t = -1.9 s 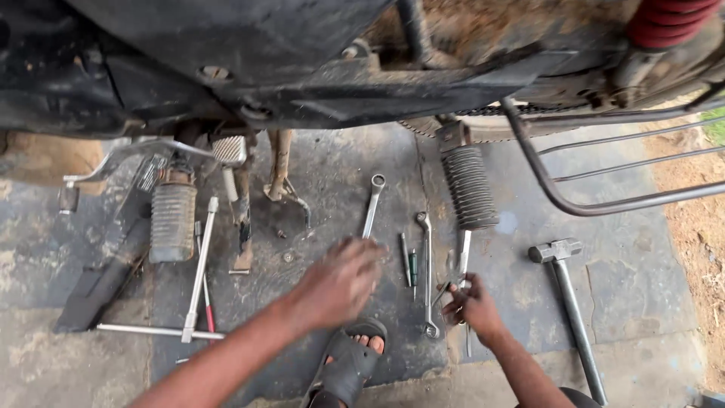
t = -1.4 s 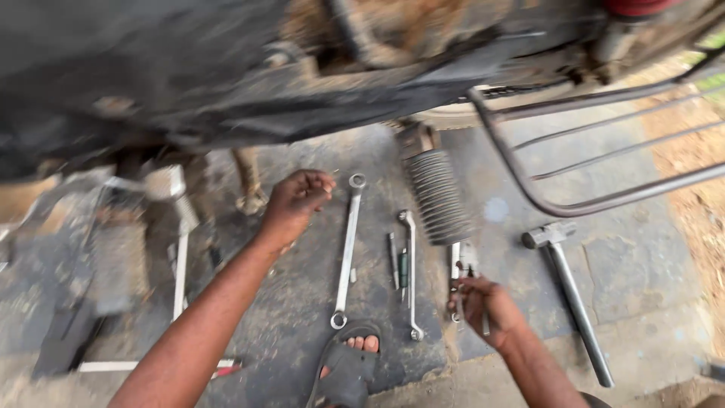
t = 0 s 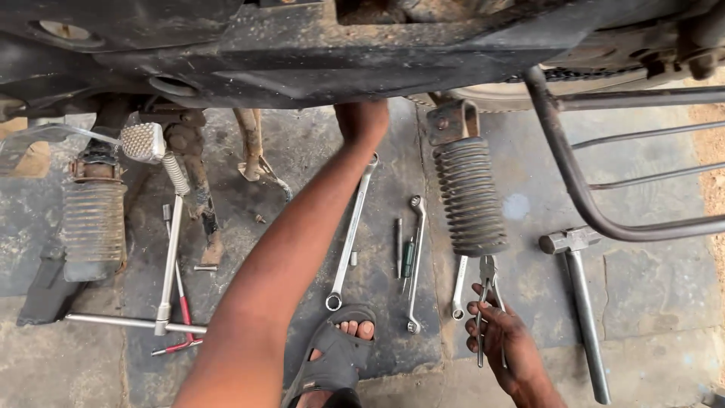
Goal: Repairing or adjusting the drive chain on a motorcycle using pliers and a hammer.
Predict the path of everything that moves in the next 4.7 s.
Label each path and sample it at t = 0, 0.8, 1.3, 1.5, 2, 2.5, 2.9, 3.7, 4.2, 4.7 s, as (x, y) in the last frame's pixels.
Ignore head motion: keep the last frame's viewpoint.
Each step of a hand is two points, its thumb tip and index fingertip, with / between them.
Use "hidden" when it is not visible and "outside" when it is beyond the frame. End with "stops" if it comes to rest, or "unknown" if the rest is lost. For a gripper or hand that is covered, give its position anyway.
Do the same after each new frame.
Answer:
steel combination pliers: (489, 297) (501, 297) (494, 291) (494, 292) (491, 286) (488, 281) (493, 286) (485, 284) (478, 281) (478, 286)
motorcycle drive chain: (572, 75) (578, 68) (586, 65) (590, 67) (575, 63) (556, 63) (525, 62) (527, 70) (530, 66) (547, 67)
left hand: (384, 85)/(373, 77) (382, 84)/(374, 81) (385, 91)/(369, 92) (392, 92)/(385, 87) (387, 90)/(374, 95) (408, 95)/(396, 107) (392, 94)/(384, 83) (391, 105)/(381, 98) (410, 98)/(399, 92) (397, 86)/(386, 72)

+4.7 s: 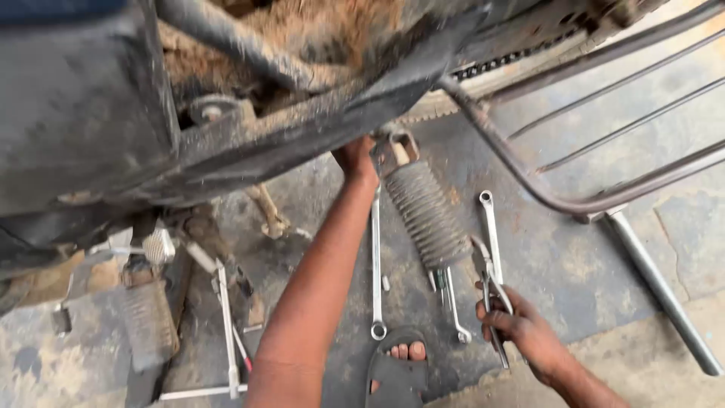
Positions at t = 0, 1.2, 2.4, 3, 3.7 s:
steel combination pliers: (491, 289) (482, 288) (482, 294) (453, 280) (421, 255)
motorcycle drive chain: (498, 61) (494, 74) (490, 81) (490, 69) (485, 81)
left hand: (366, 121)/(353, 111) (355, 134)/(340, 125) (325, 117)/(321, 103) (301, 143)/(310, 123) (347, 143)/(353, 139)
right hand: (488, 313)/(479, 288) (473, 312)/(468, 293) (470, 316)/(468, 299) (451, 313)/(438, 288) (425, 304)/(393, 238)

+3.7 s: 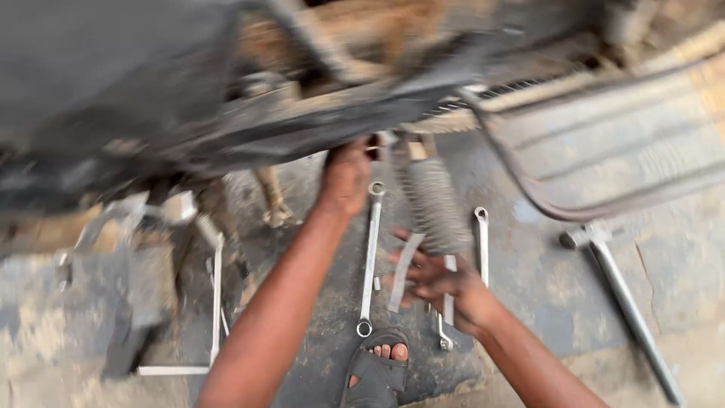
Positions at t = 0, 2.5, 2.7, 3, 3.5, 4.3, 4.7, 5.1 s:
steel combination pliers: (428, 252) (436, 188) (586, 210) outside (549, 175) (471, 162) (475, 165) (469, 162)
motorcycle drive chain: (504, 88) hidden hidden outside outside (493, 77) stops
right hand: (428, 298)/(402, 233) (441, 202)/(428, 194) (580, 222)/(572, 203) (716, 189)/(703, 147) (570, 242)/(513, 167) (501, 215)/(445, 164) (504, 217)/(447, 167) (494, 216)/(442, 167)

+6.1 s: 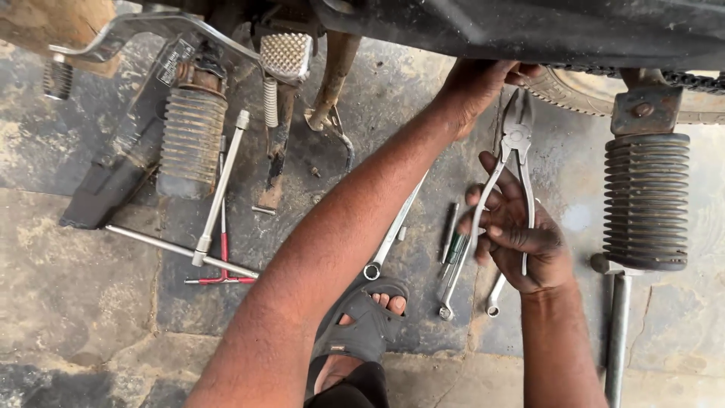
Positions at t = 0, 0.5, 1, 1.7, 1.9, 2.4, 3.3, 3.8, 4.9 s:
steel combination pliers: (511, 164) (531, 138) (535, 136) (525, 146) (503, 164) (524, 140) (530, 138) (537, 138) (543, 135)
motorcycle drive chain: (583, 70) (582, 62) (584, 61) (575, 60) (576, 61) (574, 62) (583, 59) (584, 57) (586, 52)
left hand: (522, 44)/(534, 61) (523, 38)/(533, 59) (527, 39)/(534, 57) (526, 52)/(533, 56) (525, 51)/(532, 60) (525, 47)/(532, 50) (526, 48)/(534, 47) (527, 47)/(534, 47) (530, 42)/(537, 42)
right hand: (500, 229)/(485, 157) (528, 216)/(499, 133) (535, 215)/(503, 131) (498, 217)/(482, 156) (513, 236)/(466, 167) (536, 219)/(481, 148) (551, 219)/(489, 149) (565, 210)/(502, 153) (571, 210)/(505, 151)

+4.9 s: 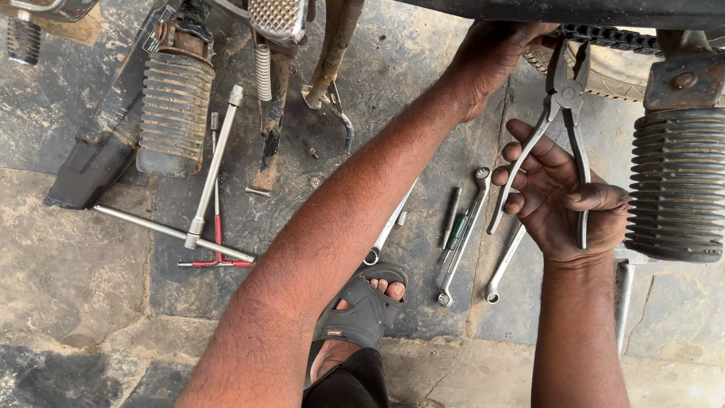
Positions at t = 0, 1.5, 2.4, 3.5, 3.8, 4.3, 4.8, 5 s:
steel combination pliers: (561, 125) (484, 226) (494, 265) (515, 239) (529, 110) (517, 113) (518, 158) (533, 182)
motorcycle drive chain: (606, 37) (678, 59) (555, 39) (709, 76) (708, 78) hidden hidden hidden
left hand: (552, 23)/(556, 25) (554, 36)/(548, 51) (540, 34)/(535, 43) (541, 33)/(531, 46) (523, 26)/(519, 41) (510, 46)/(504, 47) (505, 60)/(500, 56) (509, 58)/(503, 57)
right hand: (586, 206)/(518, 141) (480, 270)/(477, 222) (490, 295)/(489, 265) (488, 259)/(494, 245) (508, 140)/(501, 148) (499, 140)/(499, 147) (513, 134)/(501, 141) (513, 132)/(506, 135)

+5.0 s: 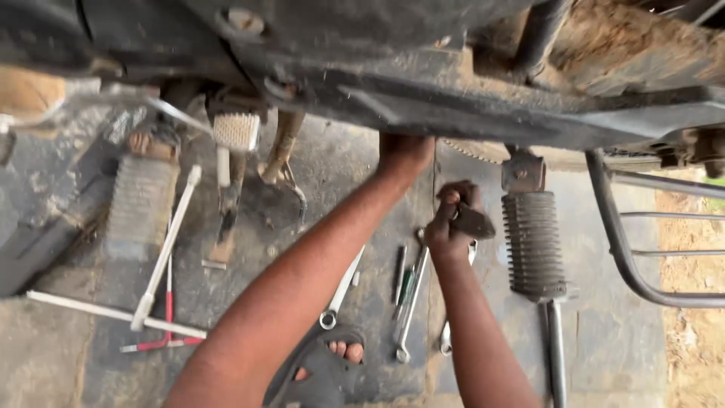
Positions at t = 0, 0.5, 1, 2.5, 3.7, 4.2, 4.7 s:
steel combination pliers: (471, 220) (461, 228) (451, 201) (456, 293) (420, 191) (389, 262) (396, 320)
left hand: (438, 117)/(433, 116) (437, 121)/(438, 121) (440, 115)/(436, 108) (418, 106)/(412, 102) (420, 116)/(410, 110) (407, 114)/(404, 107) (409, 122)/(405, 118)
right hand: (448, 178)/(444, 181) (444, 180)/(438, 186) (429, 199)/(429, 199) (436, 262)/(444, 246) (417, 224)/(413, 224) (381, 256)/(378, 264) (378, 276)/(383, 277)

